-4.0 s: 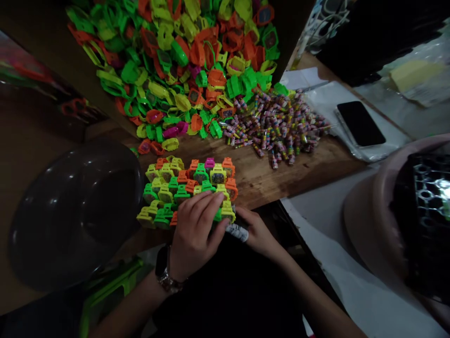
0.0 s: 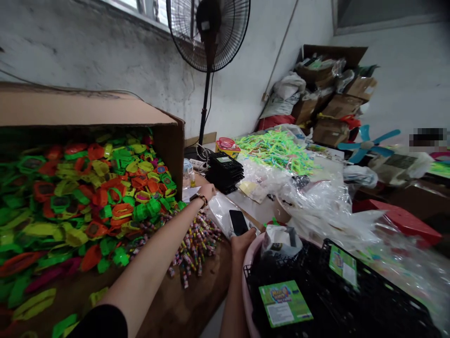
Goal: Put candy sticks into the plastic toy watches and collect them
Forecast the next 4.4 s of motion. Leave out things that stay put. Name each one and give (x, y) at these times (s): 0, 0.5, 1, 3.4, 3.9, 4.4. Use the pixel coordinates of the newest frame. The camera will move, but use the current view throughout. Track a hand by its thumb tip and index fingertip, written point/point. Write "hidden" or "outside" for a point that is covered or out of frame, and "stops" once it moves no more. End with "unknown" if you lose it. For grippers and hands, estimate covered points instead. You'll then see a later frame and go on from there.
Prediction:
clear plastic bag: (222, 211) (221, 211) (216, 192) (124, 239) outside (66, 270)
black smartphone: (238, 223) (240, 218) (236, 223) hidden (234, 240) (234, 240)
left hand: (222, 186)/(219, 186) (218, 193)/(214, 189) (223, 154)/(219, 146) (52, 281)/(49, 269) unknown
right hand: (241, 239)/(247, 231) (238, 234)/(248, 228) (232, 233)/(241, 225) (153, 179)/(159, 162) outside (47, 336)/(126, 254)

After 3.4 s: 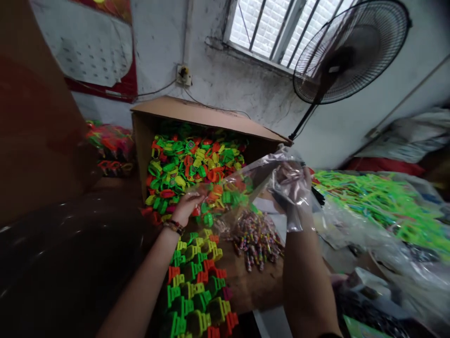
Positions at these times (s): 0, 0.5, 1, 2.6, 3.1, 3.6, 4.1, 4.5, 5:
tray of colorful toy watches: (197, 286) (197, 286) (197, 286) (197, 286) outside outside outside outside (209, 328)
clear plastic bag: (250, 192) (214, 200) (233, 191) (198, 236) (198, 254) (200, 248) (203, 245) (209, 245) (211, 237)
right hand: (286, 163)/(286, 154) (224, 227)/(225, 206) (226, 213)/(255, 200) unknown

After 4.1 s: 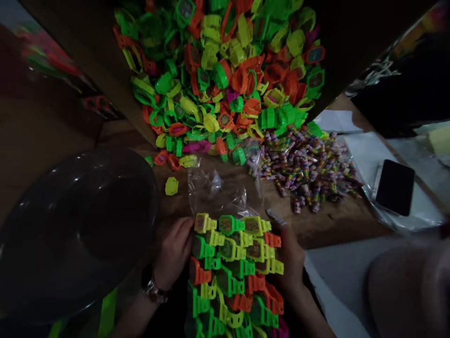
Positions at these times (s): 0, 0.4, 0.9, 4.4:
tray of colorful toy watches: (236, 277) (243, 279) (252, 256) hidden
clear plastic bag: (225, 190) (233, 192) (235, 186) outside
left hand: (191, 231)/(198, 221) (204, 220)/(202, 225) (202, 225)/(198, 233) outside
right hand: (262, 237)/(263, 221) (264, 236)/(258, 225) (283, 231)/(275, 218) outside

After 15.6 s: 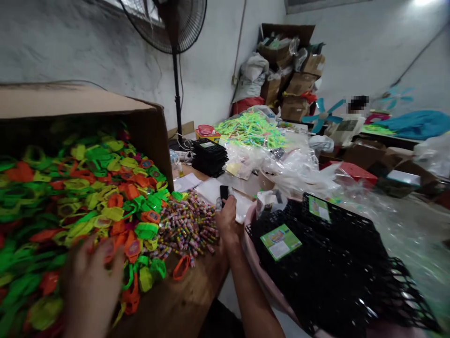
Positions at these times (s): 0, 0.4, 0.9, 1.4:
right hand: (222, 207)/(223, 197) (200, 187)/(202, 178) (169, 181)/(172, 180) (181, 195)/(185, 181)

